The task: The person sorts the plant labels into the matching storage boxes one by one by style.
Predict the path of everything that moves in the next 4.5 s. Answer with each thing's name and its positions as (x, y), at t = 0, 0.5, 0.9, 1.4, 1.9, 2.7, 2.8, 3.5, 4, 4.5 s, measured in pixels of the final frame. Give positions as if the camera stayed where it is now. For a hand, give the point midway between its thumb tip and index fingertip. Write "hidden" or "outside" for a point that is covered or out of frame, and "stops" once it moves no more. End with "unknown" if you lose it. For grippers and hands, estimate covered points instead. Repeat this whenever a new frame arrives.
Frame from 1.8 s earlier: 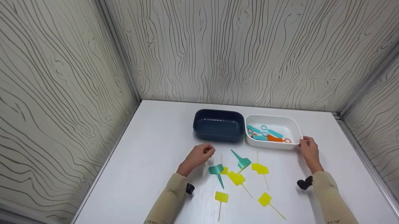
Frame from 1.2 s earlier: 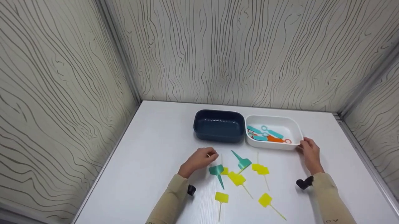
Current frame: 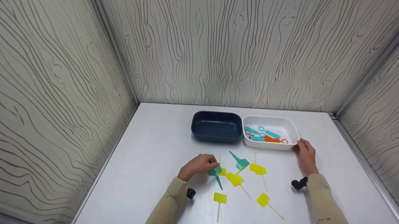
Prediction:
green T-shaped plant label: (216, 172) (216, 172) (217, 172) (218, 171) (218, 171) (215, 155) (214, 152) (210, 130) (206, 126) (204, 131)
left hand: (223, 170) (221, 173) (222, 176) (221, 175) (220, 176) (217, 157) (216, 154) (210, 133) (206, 128) (204, 128)

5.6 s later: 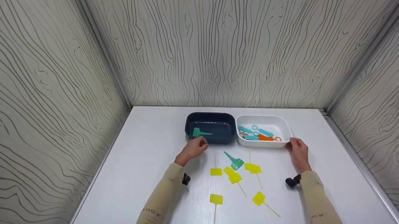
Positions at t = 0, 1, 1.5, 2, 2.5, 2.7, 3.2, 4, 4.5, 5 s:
yellow plant label: (216, 171) (216, 171) (219, 171) (219, 172) (220, 172) (220, 173) (220, 170) (214, 145) (214, 132) (212, 130)
left hand: (213, 150) (222, 174) (224, 177) (224, 178) (223, 176) (223, 176) (225, 173) (218, 147) (217, 135) (214, 131)

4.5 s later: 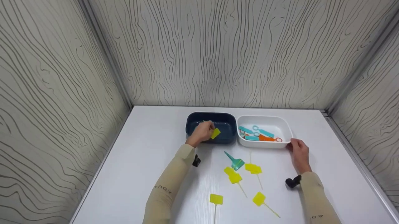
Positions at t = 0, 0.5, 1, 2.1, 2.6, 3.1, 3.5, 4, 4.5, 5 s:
left hand: (218, 135) (215, 131) (216, 129) (224, 149) (229, 166) (233, 185) (231, 198) (228, 206) (227, 205) (226, 202)

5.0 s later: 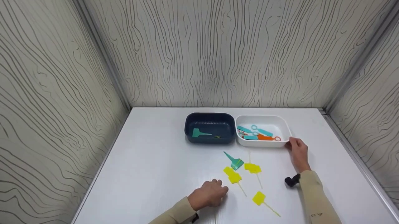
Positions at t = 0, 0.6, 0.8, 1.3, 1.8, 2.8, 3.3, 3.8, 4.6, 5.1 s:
yellow plant label: (219, 203) (216, 205) (215, 204) (216, 204) (217, 199) (210, 193) (209, 182) (207, 162) (208, 141) (207, 138)
left hand: (226, 202) (223, 201) (224, 200) (223, 199) (223, 207) (215, 197) (215, 182) (212, 162) (213, 142) (211, 139)

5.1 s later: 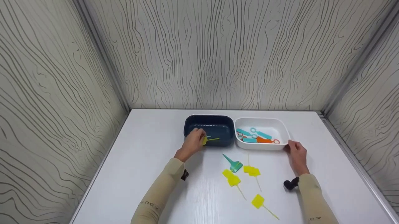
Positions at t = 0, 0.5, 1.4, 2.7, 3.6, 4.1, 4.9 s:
yellow plant label: (206, 141) (203, 131) (202, 136) stops
left hand: (210, 141) (207, 133) (208, 130) (224, 152) (235, 170) (237, 179) (234, 180)

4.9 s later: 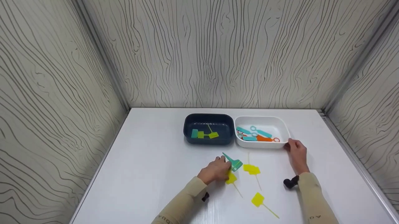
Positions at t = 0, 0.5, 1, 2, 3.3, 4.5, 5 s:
yellow plant label: (229, 172) (230, 172) (229, 173) (227, 165) (215, 134) (209, 136) hidden
left hand: (234, 178) (233, 179) (231, 176) (229, 170) (218, 139) (214, 133) (219, 137)

